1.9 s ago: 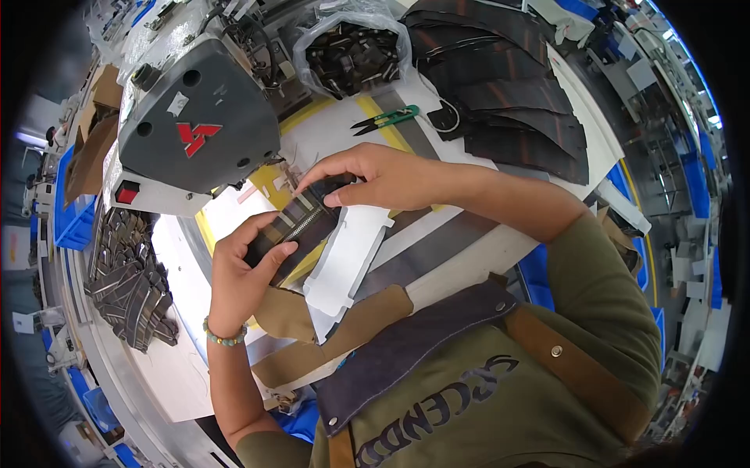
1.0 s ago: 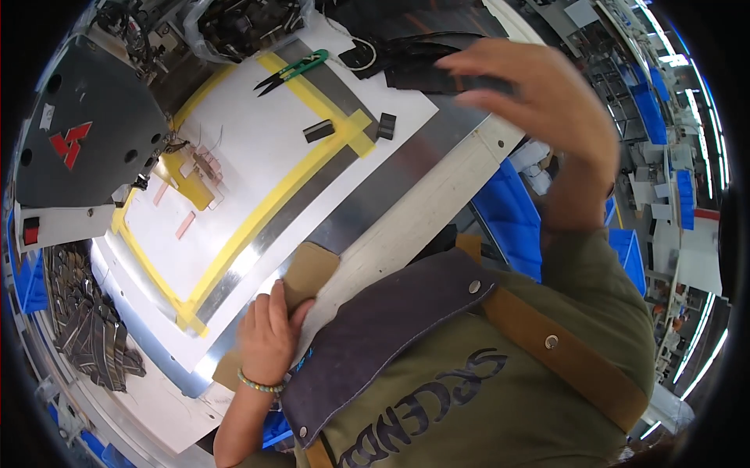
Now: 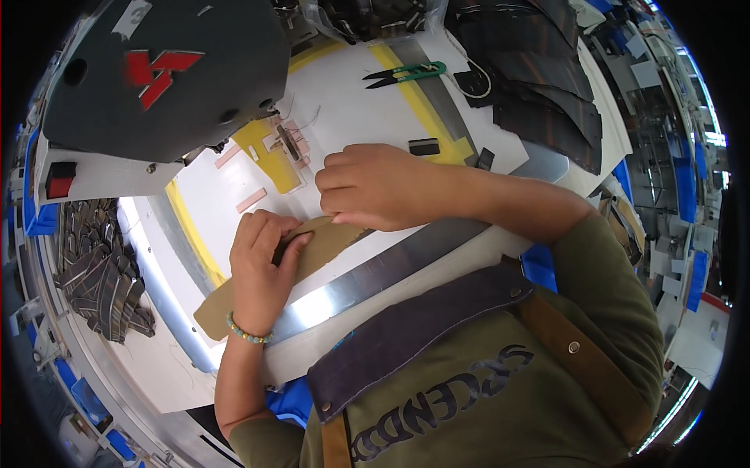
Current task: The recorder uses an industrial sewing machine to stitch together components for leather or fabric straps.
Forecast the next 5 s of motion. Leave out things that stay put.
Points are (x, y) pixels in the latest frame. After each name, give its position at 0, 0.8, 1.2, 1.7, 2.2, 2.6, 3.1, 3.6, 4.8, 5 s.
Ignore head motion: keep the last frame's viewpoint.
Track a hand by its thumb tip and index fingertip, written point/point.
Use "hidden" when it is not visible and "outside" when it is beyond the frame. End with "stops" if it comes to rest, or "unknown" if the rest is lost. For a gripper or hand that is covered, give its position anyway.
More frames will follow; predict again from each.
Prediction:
tan strip: (293, 260) (303, 247) (296, 246) (186, 276) (234, 206) (239, 198) (239, 197) (230, 197) (238, 186) (238, 186)
small dark fabric loop: (484, 159) (484, 159) (478, 161) (365, 80) stops
left hand: (300, 237)/(290, 221) (297, 240)/(295, 237) (288, 232)/(287, 228) (143, 259)/(150, 252) (242, 174)/(242, 176) (235, 164)/(229, 160) (234, 159)/(227, 157) (189, 203)/(176, 202) (120, 296)/(104, 287) (120, 292)/(107, 288)
right hand: (341, 224)/(340, 211) (348, 218)/(343, 202) (489, 169)/(491, 151) (405, 138)/(409, 122) (351, 131)/(323, 111) (323, 135)/(314, 131) (323, 154)/(303, 147) (328, 174)/(295, 161) (344, 162)/(308, 148) (343, 162)/(305, 146)

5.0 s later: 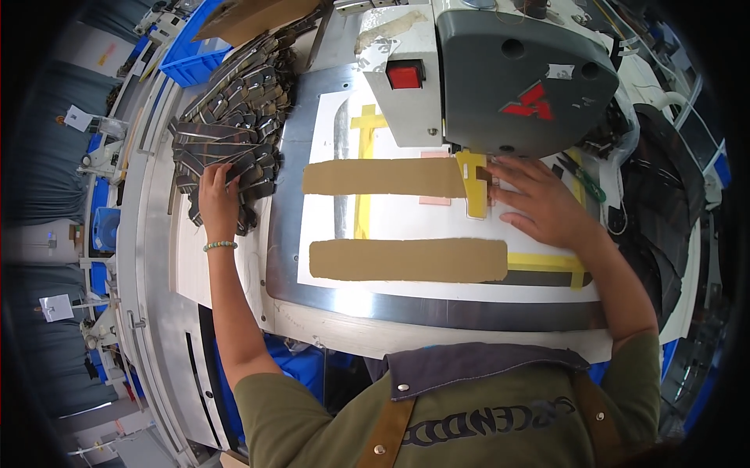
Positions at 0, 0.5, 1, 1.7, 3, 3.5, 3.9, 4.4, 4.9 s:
narrow plaid strap piece: hidden (236, 174) (402, 298) (417, 298) (392, 183) (421, 184) (427, 183) (396, 175) (396, 173)
left hand: (236, 178)/(228, 166) (229, 176)/(225, 175) (439, 310)/(442, 272) (432, 303)/(429, 288) (373, 164)/(368, 172) (426, 161)/(413, 162) (426, 163)/(422, 160) (429, 216)/(439, 181) (428, 215)/(442, 179)
right hand: (507, 221)/(491, 191) (554, 240)/(539, 210) (461, 322)/(454, 302) (487, 312)/(461, 270) (499, 220)/(490, 196) (499, 222)/(488, 197) (494, 225)/(482, 198) stops

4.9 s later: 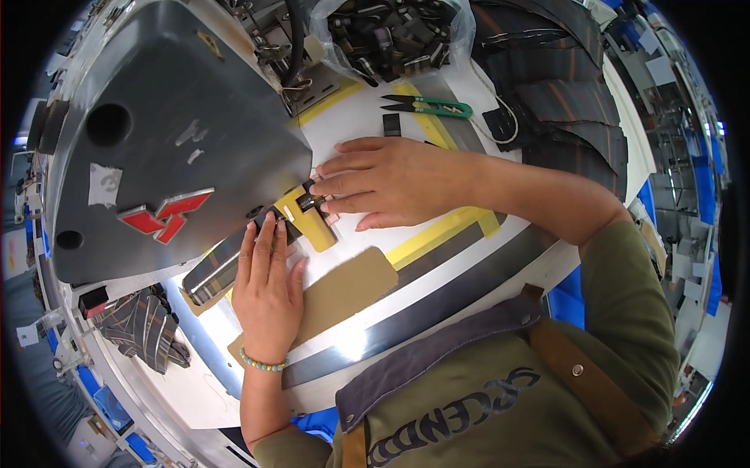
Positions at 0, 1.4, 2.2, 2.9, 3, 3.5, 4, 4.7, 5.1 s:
right hand: (360, 228)/(331, 210) (358, 226)/(329, 204) (363, 230)/(331, 214) (364, 222)/(333, 206) (363, 223)/(332, 206) (353, 222)/(318, 202) (358, 223)/(332, 208) (355, 225)/(329, 209) (357, 203)/(332, 188)

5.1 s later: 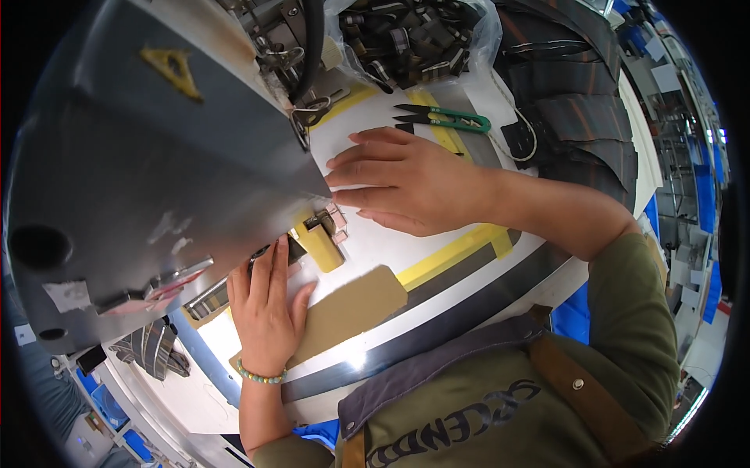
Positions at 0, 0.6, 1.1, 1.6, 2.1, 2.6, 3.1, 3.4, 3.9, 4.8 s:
narrow plaid strap piece: (229, 284) (240, 275) (238, 264) (240, 276) (240, 276) (223, 284) (227, 283) (230, 282) (233, 280) (218, 277)
small dark fabric loop: (450, 160) (450, 160) (441, 164) (367, 301) (369, 312) (302, 223) (310, 212) (313, 211) (312, 212) hidden
left hand: (300, 286)/(278, 237) (304, 284)/(291, 245) (300, 281)/(287, 244) (361, 324)/(350, 293) (355, 313)/(370, 303) (302, 267)/(291, 241) (323, 276)/(306, 222) (326, 269)/(306, 218) (323, 267)/(305, 223) (314, 238)/(299, 194)
right hand: (365, 220)/(339, 203) (421, 76)/(412, 54) (466, 177)/(445, 159) (390, 292)/(367, 283) (405, 317)/(388, 315) (340, 225)/(333, 223) (348, 219)/(341, 212) (362, 236)/(336, 215) (357, 240)/(328, 214) (347, 197)/(325, 156)

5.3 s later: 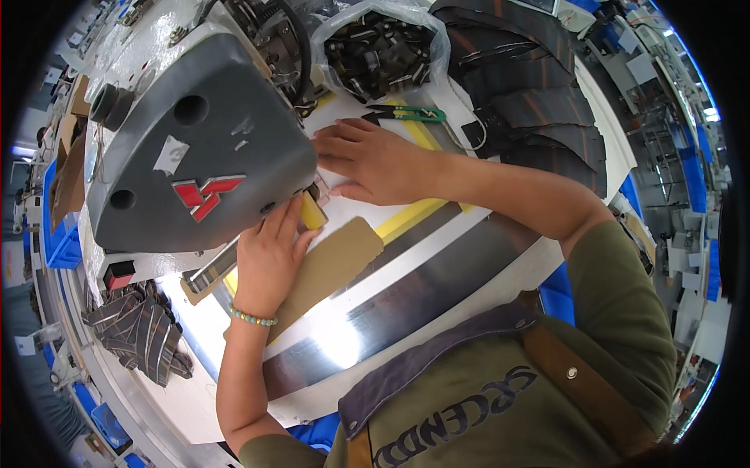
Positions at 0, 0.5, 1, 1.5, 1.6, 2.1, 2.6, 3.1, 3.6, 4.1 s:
narrow plaid strap piece: (224, 262) (240, 243) (253, 239) (250, 240) (250, 241) (232, 254) (233, 259) stops
wide dark fabric panel with orange stripes: hidden (537, 110) (537, 110) (537, 99) (534, 99) (543, 80) (407, 130) stops
left hand: (309, 234)/(296, 194) (295, 269)/(286, 234) (306, 270)/(301, 245) (306, 265)/(301, 235) (307, 262)/(300, 235) (298, 240)/(296, 218) (325, 250)/(317, 209) (326, 246)/(319, 205) (327, 244)/(309, 209) (321, 246)/(316, 211)
right hand: (338, 194)/(318, 162) (407, 166)/(382, 137) (501, 102)/(507, 90) (509, 92)/(512, 79) (507, 96)/(511, 86) (513, 54)/(514, 49) (334, 169)/(330, 162) (333, 160)/(323, 149) (362, 204)/(332, 211) (363, 197)/(340, 207)

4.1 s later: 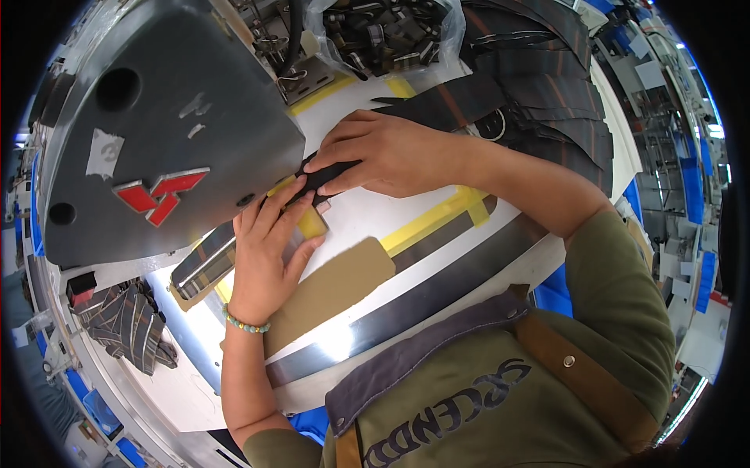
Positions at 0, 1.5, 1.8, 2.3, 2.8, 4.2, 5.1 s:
narrow plaid strap piece: (218, 253) (190, 261) (190, 256) (210, 254) (217, 257) (220, 254) (212, 258)
wide dark fabric panel with orange stripes: (416, 112) (424, 99) (417, 98) (417, 115) (417, 119) (413, 120) (410, 121)
left hand: (310, 237)/(305, 199) (259, 207)/(254, 186) (245, 187)/(237, 176) (268, 201)/(269, 192) (289, 190)/(286, 200) (306, 226)/(302, 193) (293, 232)/(282, 191)
right hand: (358, 185)/(332, 196) (335, 170)/(314, 168) (332, 166)/(316, 160) (343, 193)/(314, 156) (357, 197)/(324, 200) (355, 197)/(319, 187) (353, 195)/(320, 187)

